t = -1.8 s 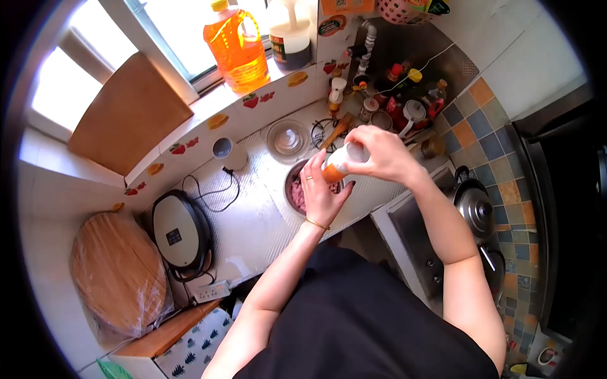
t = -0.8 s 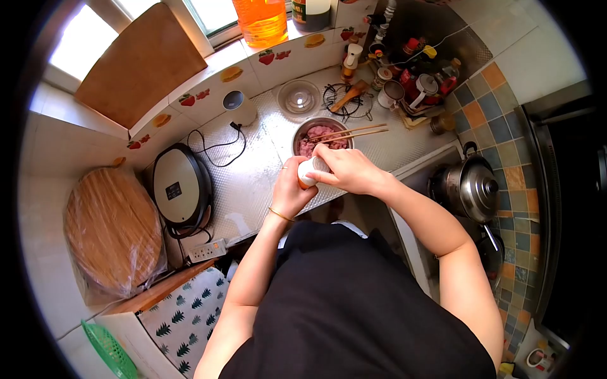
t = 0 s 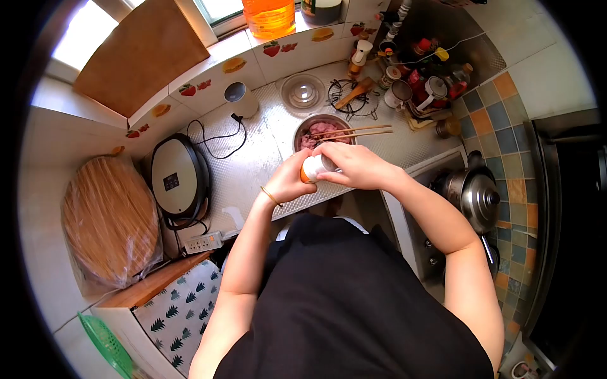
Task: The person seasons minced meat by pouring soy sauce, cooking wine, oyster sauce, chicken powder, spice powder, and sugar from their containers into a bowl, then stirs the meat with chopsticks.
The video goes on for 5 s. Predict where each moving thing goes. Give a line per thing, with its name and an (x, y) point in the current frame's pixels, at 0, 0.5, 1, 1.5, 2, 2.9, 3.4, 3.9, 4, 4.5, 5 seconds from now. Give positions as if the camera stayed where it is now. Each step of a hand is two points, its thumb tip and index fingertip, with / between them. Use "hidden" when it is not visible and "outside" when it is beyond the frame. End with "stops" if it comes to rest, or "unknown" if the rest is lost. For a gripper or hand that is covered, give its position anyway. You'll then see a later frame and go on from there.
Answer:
white spice bottle with orange label: (312, 171) (317, 161) (313, 161) (317, 165) (311, 166) (320, 153) (319, 161) stops
white spice bottle cap: (324, 166) (321, 154) (325, 152) (333, 153) (354, 161) (358, 166) (351, 159) (350, 161) (350, 161) (351, 163) (353, 165)
left hand: (314, 186)/(314, 162) (326, 168)/(317, 151) (317, 188)/(329, 167) (317, 184)/(326, 161) (324, 180)/(316, 159) (331, 159)/(315, 150) (328, 166)/(313, 160) (327, 170)/(312, 167) (328, 167)/(312, 163) stops
right hand: (320, 177)/(318, 155) (316, 148)/(332, 140) (333, 163)/(314, 133) (337, 166)/(327, 146) (352, 171)/(355, 151) (356, 170)/(359, 161) (349, 165)/(350, 153) (349, 166)/(350, 155) (348, 166)/(350, 155) (349, 168)/(351, 157) (350, 171)/(352, 159)

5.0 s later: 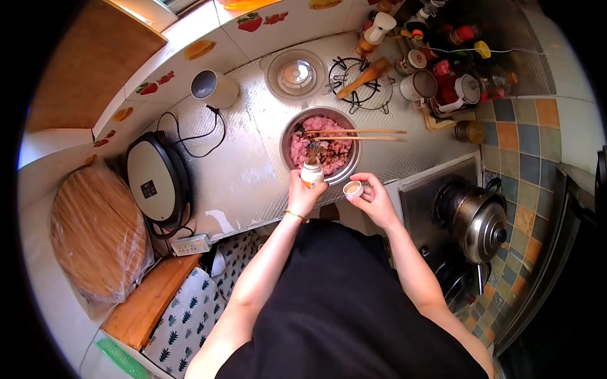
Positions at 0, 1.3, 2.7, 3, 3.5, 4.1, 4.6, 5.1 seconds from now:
white spice bottle with orange label: (311, 174) (311, 173) (311, 189) (306, 204) (308, 229) (308, 238) (307, 239) (345, 228)
white spice bottle cap: (353, 189) (353, 191) (326, 196) (321, 216) (319, 263) (320, 275) (323, 258) (362, 234)
left hand: (325, 182)/(306, 173) (323, 184)/(305, 172) (322, 197)/(310, 177) (312, 217)/(309, 191) (312, 247)/(318, 216) (307, 258)/(315, 225) (308, 261)/(318, 228) (347, 244)/(359, 203)
right hand: (349, 198)/(353, 180) (349, 201)/(355, 180) (329, 209)/(327, 182) (329, 223)/(315, 210) (317, 272)/(326, 238) (322, 281)/(312, 264) (329, 267)/(322, 250) (359, 252)/(371, 219)

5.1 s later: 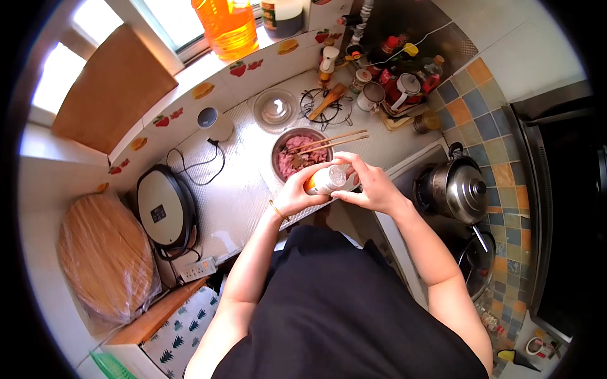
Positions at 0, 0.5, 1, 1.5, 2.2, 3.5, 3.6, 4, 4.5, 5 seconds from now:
white spice bottle with orange label: (323, 181) (373, 122) (385, 43) hidden hidden hidden hidden hidden hidden hidden
white spice bottle cap: (335, 176) (381, 121) (385, 40) hidden hidden hidden hidden hidden hidden hidden
pair of wooden chopsticks: (330, 142) (330, 142) (330, 142) (330, 142) (330, 142) (327, 142) (323, 147) (336, 162) (338, 157) (325, 172)
left hand: (330, 200)/(332, 167) (366, 145)/(353, 104) (380, 105)/(374, 77) (363, 120)/(356, 97) (344, 128)/(339, 112) (281, 192)/(274, 180) (283, 189)/(275, 178) stops
right hand: (337, 194)/(337, 162) (379, 133)/(383, 112) (386, 47)/(390, 35) (363, 41)/(363, 39) (361, 52)/(366, 51) (338, 131)/(335, 132) (325, 142)/(323, 145) (342, 160)/(335, 159) (339, 154)/(334, 151) (324, 171)/(319, 165)

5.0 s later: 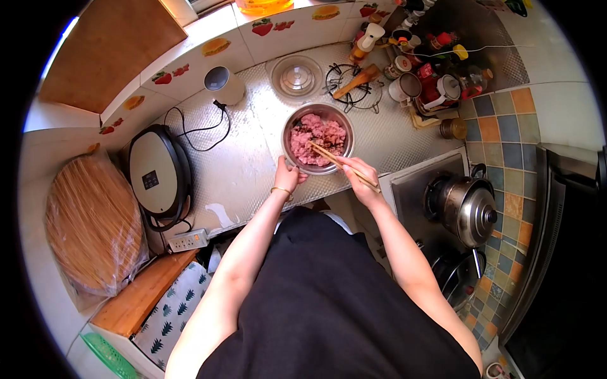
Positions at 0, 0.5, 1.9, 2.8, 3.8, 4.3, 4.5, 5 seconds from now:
pair of wooden chopsticks: (345, 167) (363, 151) (350, 168) (346, 170) (358, 154) (366, 155) (368, 156) (378, 162)
left hand: (296, 169)/(289, 157) (296, 167)/(288, 160) (296, 167)/(289, 158) (295, 168)/(288, 160) (296, 167)/(288, 159) (306, 148)/(299, 135) (371, 123)/(373, 112) (412, 99)/(408, 104)
right hand: (346, 168)/(341, 158) (367, 152)/(363, 144) (352, 168)/(346, 160) (348, 172)/(343, 164) (367, 153)/(359, 148) (375, 155)/(369, 152) (370, 160)/(370, 152) (400, 193)/(405, 177)

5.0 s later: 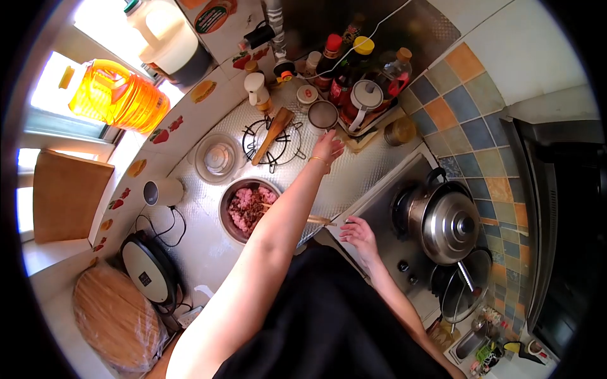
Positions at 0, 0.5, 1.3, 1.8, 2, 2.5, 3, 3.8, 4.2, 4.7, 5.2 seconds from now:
sugar jar with hinged lid: (322, 117) (324, 128) (239, 242) (225, 256) (224, 257) (224, 256) (225, 259) (215, 264) stops
small white plastic spoon: hidden hidden (238, 251) (217, 264) (215, 268) (210, 265) hidden hidden hidden (205, 278) (208, 278)
left hand: (332, 129)/(333, 133) (321, 145)/(325, 155) (235, 266)/(241, 264) (224, 282)/(232, 284) (224, 281)/(232, 285) (222, 279)/(231, 282) (219, 280)/(226, 284) (213, 285)/(220, 287) (211, 285)/(218, 288) stops
right hand: (347, 238)/(349, 218) (346, 205)/(345, 186) (249, 248)/(247, 242) (222, 269)/(225, 266) (218, 270)/(218, 266) (216, 267)/(211, 264) (220, 274)/(214, 273) (219, 288)/(216, 289) (221, 279)/(221, 279) (214, 276)/(211, 278) (217, 278)/(213, 276)

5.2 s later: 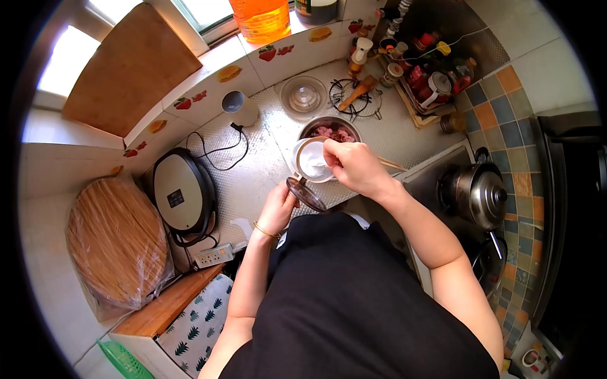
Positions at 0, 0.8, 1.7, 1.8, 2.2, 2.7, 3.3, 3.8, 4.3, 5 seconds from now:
sugar jar with hinged lid: (315, 160) (320, 156) (295, 160) (295, 159) (294, 159) (295, 159) (298, 160) (313, 165) (318, 161) (292, 163)
small white plastic spoon: (322, 160) (336, 157) (347, 134) (347, 132) (352, 131) (342, 128) (338, 140) (315, 168) (324, 163) (337, 145)
left hand: (296, 187)/(302, 189) (300, 182)/(304, 190) (287, 185)/(289, 193) (287, 184)/(290, 192) (287, 184)/(290, 191) (287, 184)/(290, 191) (288, 185)/(291, 191) (294, 189)/(301, 191) (301, 186)/(307, 188) (283, 185)/(286, 191)
right hand: (332, 163)/(332, 157) (349, 152)/(370, 147) (358, 136)/(375, 142) (357, 134)/(375, 139) (362, 132)/(381, 139) (355, 136)/(360, 138) (354, 143)/(362, 145) (322, 168)/(322, 162) (335, 157)/(334, 152) (354, 153)/(350, 147)

